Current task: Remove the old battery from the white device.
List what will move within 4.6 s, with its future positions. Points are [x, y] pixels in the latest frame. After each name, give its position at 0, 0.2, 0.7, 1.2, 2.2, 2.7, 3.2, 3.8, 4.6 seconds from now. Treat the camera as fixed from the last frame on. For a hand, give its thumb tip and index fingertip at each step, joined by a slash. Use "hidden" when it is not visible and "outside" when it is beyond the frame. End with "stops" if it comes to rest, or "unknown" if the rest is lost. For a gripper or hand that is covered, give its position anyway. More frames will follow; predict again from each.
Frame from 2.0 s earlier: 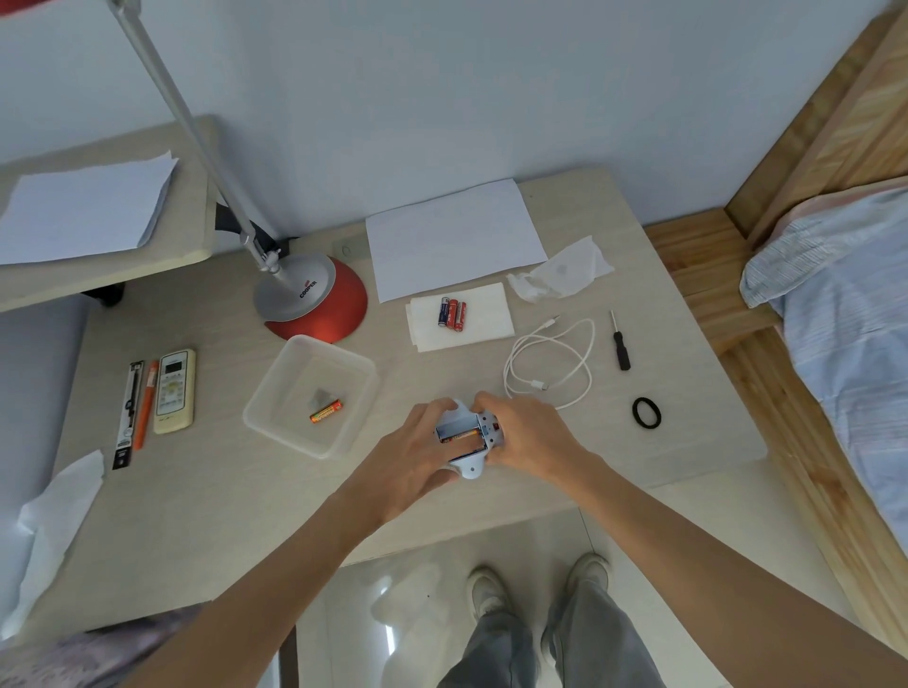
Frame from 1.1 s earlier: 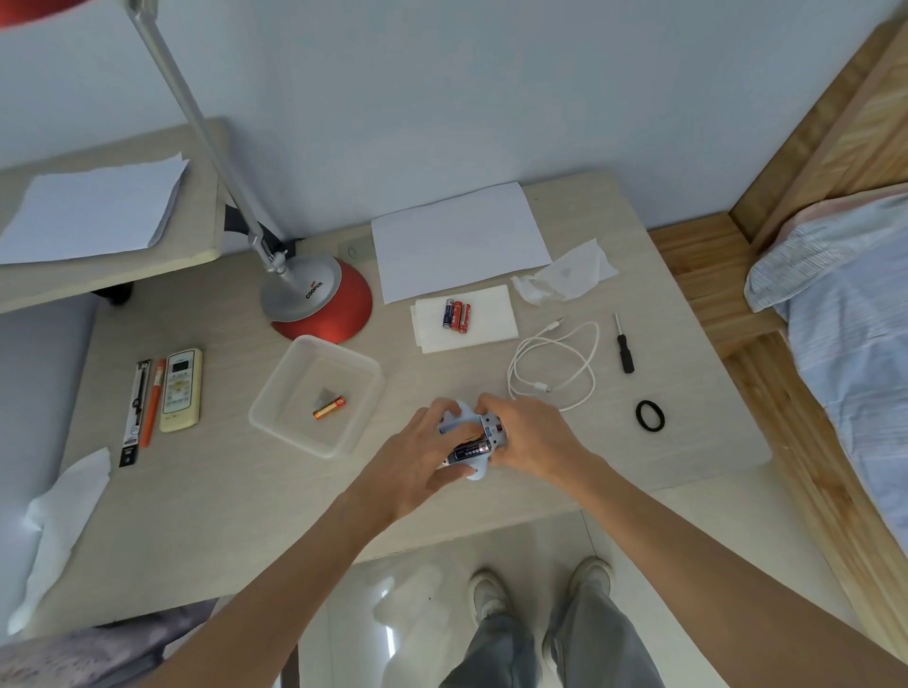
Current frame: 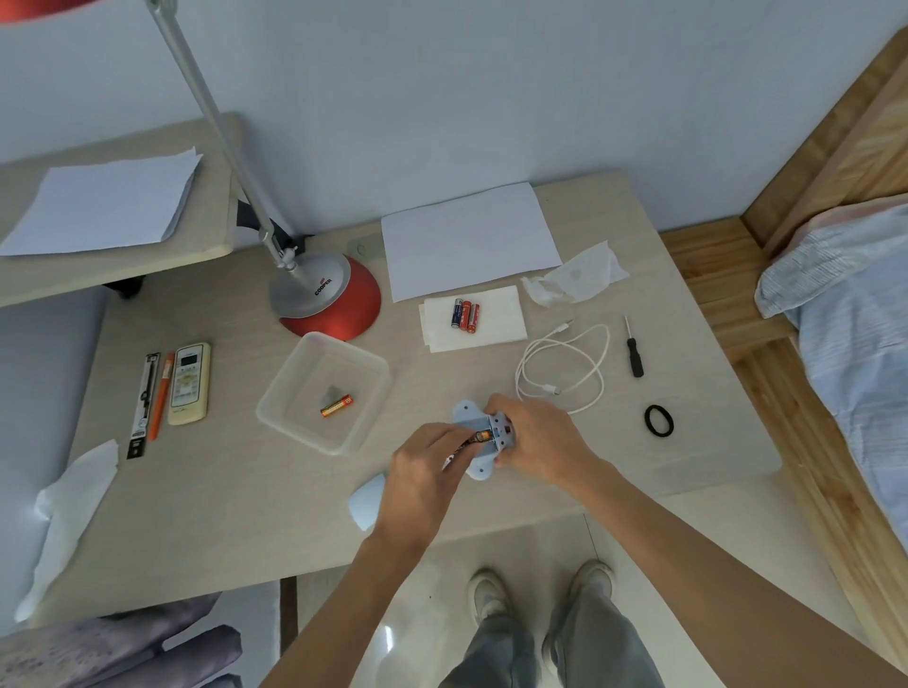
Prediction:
dark blue battery: [465, 445] [417, 438] [344, 412] [339, 359] stops
left hand: [469, 444]/[467, 432] [426, 438]/[423, 428] [355, 410]/[350, 416] [352, 404]/[347, 413] [481, 470]/[465, 412] stops
right hand: [489, 452]/[495, 423] [488, 453]/[492, 421] [489, 455]/[493, 421] [487, 455]/[492, 419] [492, 455]/[493, 418] [545, 447]/[487, 419] [520, 441]/[479, 426] [510, 447]/[462, 432] [478, 439]/[476, 431]

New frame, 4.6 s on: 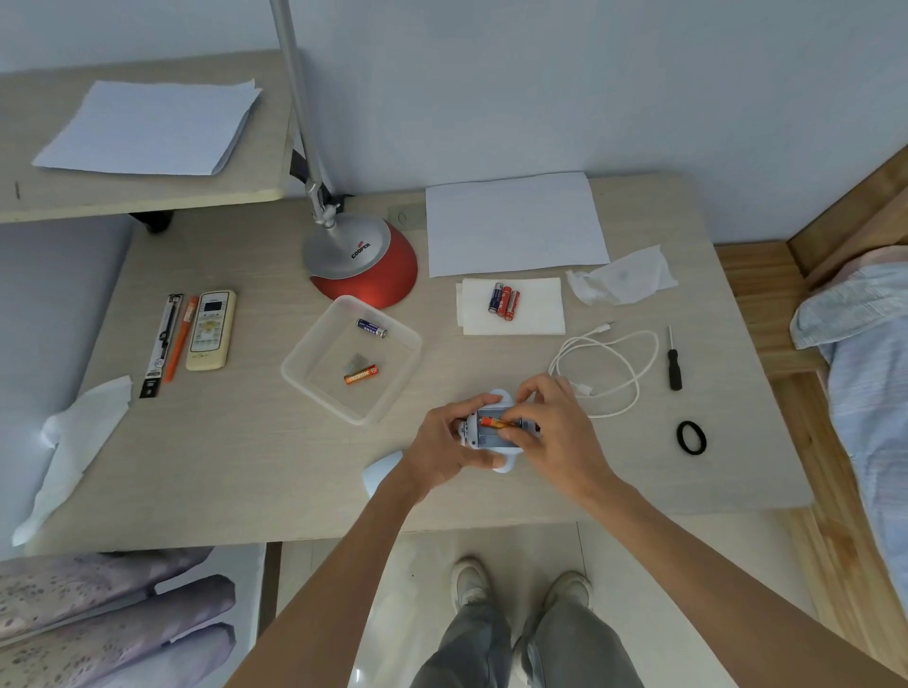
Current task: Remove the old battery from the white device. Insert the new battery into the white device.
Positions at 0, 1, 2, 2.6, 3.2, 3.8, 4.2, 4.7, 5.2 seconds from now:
pale blue-white bear-shaped device: [498, 430] [500, 458] stops
orange-gold battery: [495, 423] [372, 346] [379, 342] stops
dark blue battery: [495, 298] [495, 298] [495, 298] [495, 298] [495, 298] [484, 301] [460, 307] [500, 382] [497, 449]
left hand: [500, 464]/[496, 403] [503, 492]/[491, 428] [505, 491]/[490, 428] [485, 481]/[484, 425] [472, 318]/[481, 276] [481, 315]/[484, 288] [457, 330]/[459, 294] [499, 398]/[501, 370] [478, 456]/[501, 445]
right hand: [504, 429]/[503, 420] [378, 350]/[382, 340] [532, 476]/[513, 423] [515, 487]/[507, 448] [517, 476]/[506, 445] [514, 474]/[503, 438] [517, 478]/[505, 442] [526, 478]/[507, 445] [517, 472]/[504, 449]

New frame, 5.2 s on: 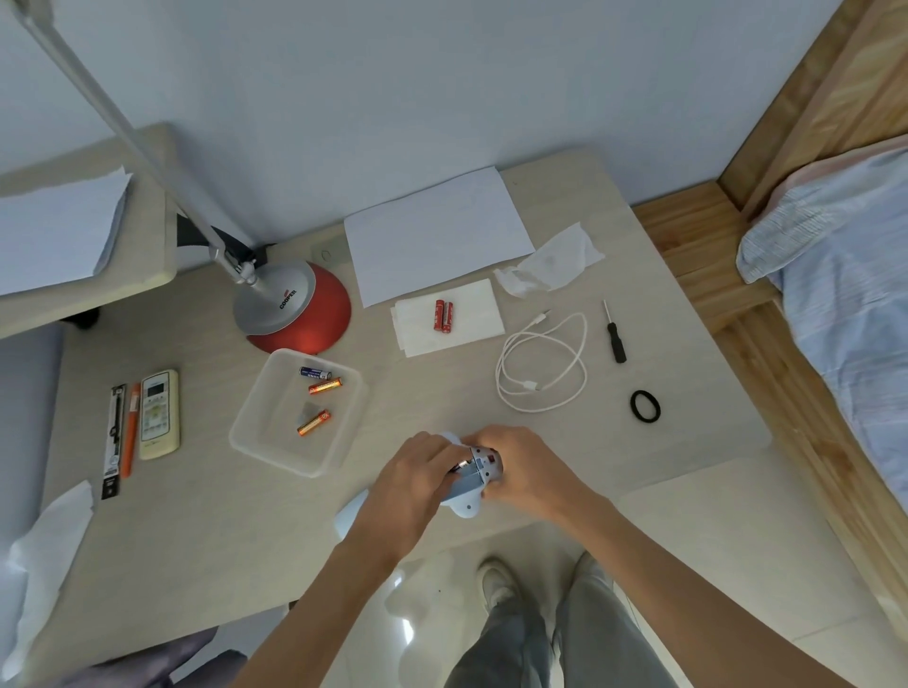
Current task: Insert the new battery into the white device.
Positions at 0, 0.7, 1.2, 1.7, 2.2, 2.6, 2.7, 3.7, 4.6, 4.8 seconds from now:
red battery: [440, 315] [440, 315] [440, 315] [440, 315] [440, 315] [440, 315] [440, 315] [443, 457] [445, 486] [446, 484]
left hand: [442, 477]/[461, 461] [442, 486]/[462, 452] [463, 474]/[457, 442] [465, 461]/[457, 442] [427, 395]/[413, 354] [430, 338]/[427, 301] [429, 335]/[428, 302] [436, 474]/[447, 453] [466, 479]/[472, 472] [467, 481]/[474, 473]

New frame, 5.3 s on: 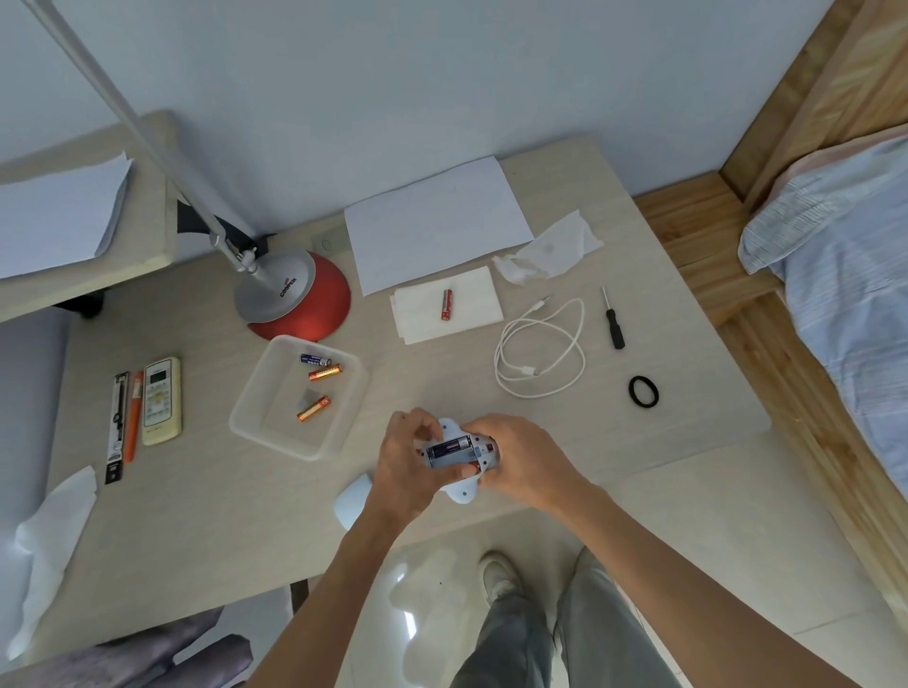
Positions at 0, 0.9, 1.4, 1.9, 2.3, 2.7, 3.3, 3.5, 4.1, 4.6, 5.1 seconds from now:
red battery: [447, 304] [447, 304] [447, 304] [446, 305] [440, 302] [419, 326] [464, 384] [452, 395] [444, 438] [444, 444] [445, 449]
left hand: [473, 471]/[437, 440] [466, 492]/[442, 428] [466, 491]/[445, 433] [467, 484]/[445, 429] [469, 479]/[444, 425] stops
right hand: [475, 472]/[464, 442] [474, 473]/[465, 448] [482, 479]/[465, 429] [454, 313]/[450, 293] [450, 317]/[451, 309] [433, 331]/[411, 326] [454, 398]/[452, 398] [439, 409]/[447, 404] [439, 446]/[414, 442] [431, 446]/[434, 456] [430, 449]/[429, 436]

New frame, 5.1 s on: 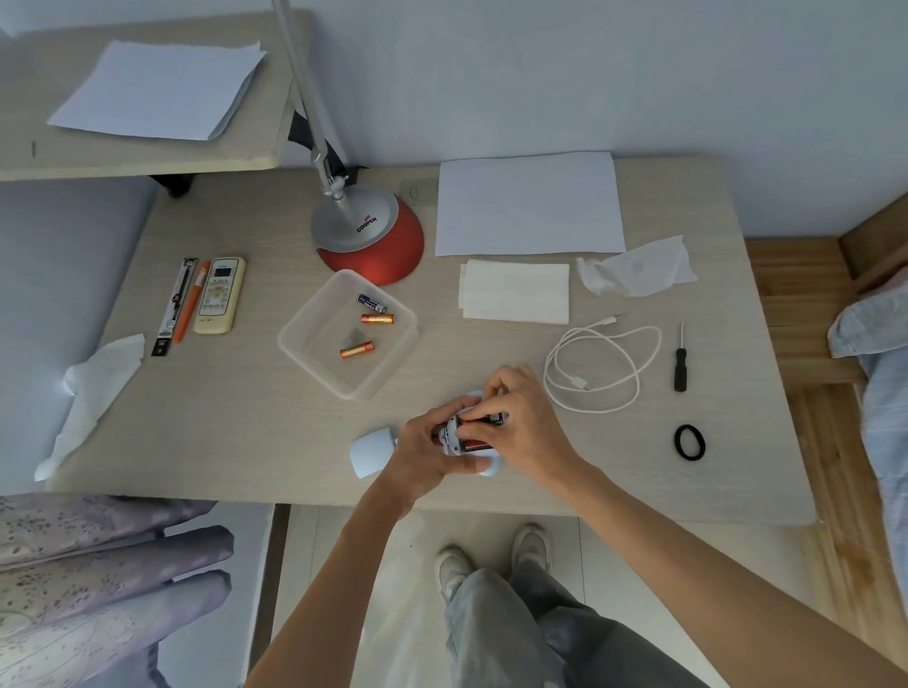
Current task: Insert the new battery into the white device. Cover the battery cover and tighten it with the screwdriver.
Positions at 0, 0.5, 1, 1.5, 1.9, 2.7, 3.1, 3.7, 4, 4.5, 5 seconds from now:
pale blue-white battery cover: [372, 451] [372, 451] [372, 451] [372, 451] [372, 452] [429, 429] [488, 429] [479, 429] stops
left hand: [486, 463]/[476, 401] [485, 465]/[473, 402] [481, 466]/[474, 405] [483, 467]/[476, 403] [377, 487]/[373, 421] [419, 453]/[421, 405] [481, 445]/[487, 403] [481, 458]/[474, 404] stops
right hand: [459, 426]/[461, 413] [466, 433]/[469, 422] [490, 431]/[493, 404] [489, 457]/[488, 418] [491, 460]/[493, 422] [485, 458]/[494, 424] [488, 454]/[500, 428] [488, 459]/[500, 428] [491, 474]/[495, 425] [480, 427]/[492, 431] [484, 428]/[500, 435]

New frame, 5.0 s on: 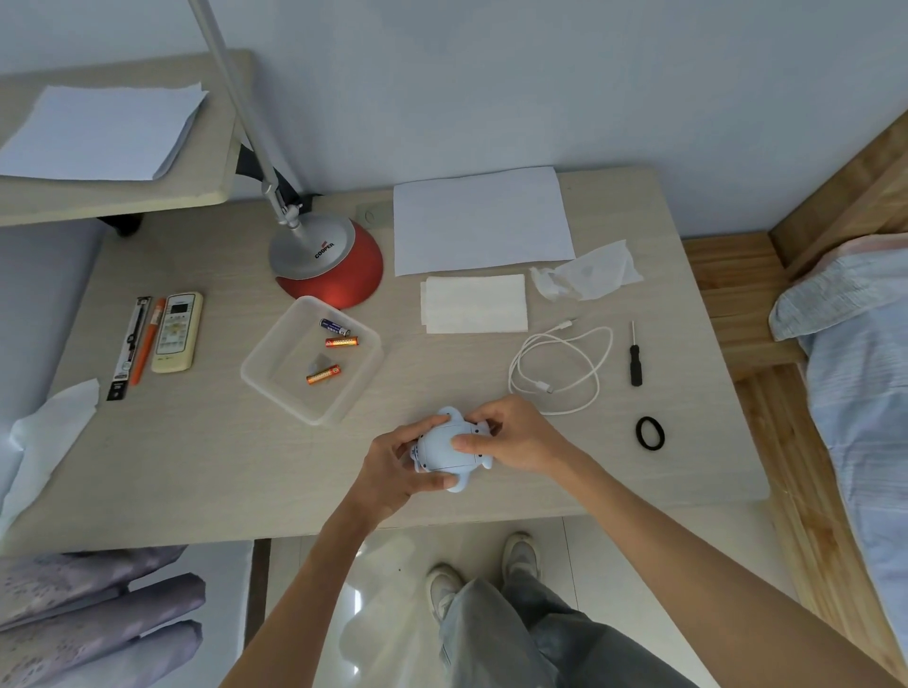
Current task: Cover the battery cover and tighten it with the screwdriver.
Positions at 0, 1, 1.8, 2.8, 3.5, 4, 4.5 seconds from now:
small black-handled screwdriver: [634, 356] [637, 357] [660, 347] [499, 417] [495, 427] stops
right hand: [455, 440]/[472, 445] [646, 360]/[654, 370] [659, 347]/[668, 362] [500, 420]/[496, 420] [483, 416]/[521, 413] [489, 422]/[526, 426] [485, 421]/[512, 418]

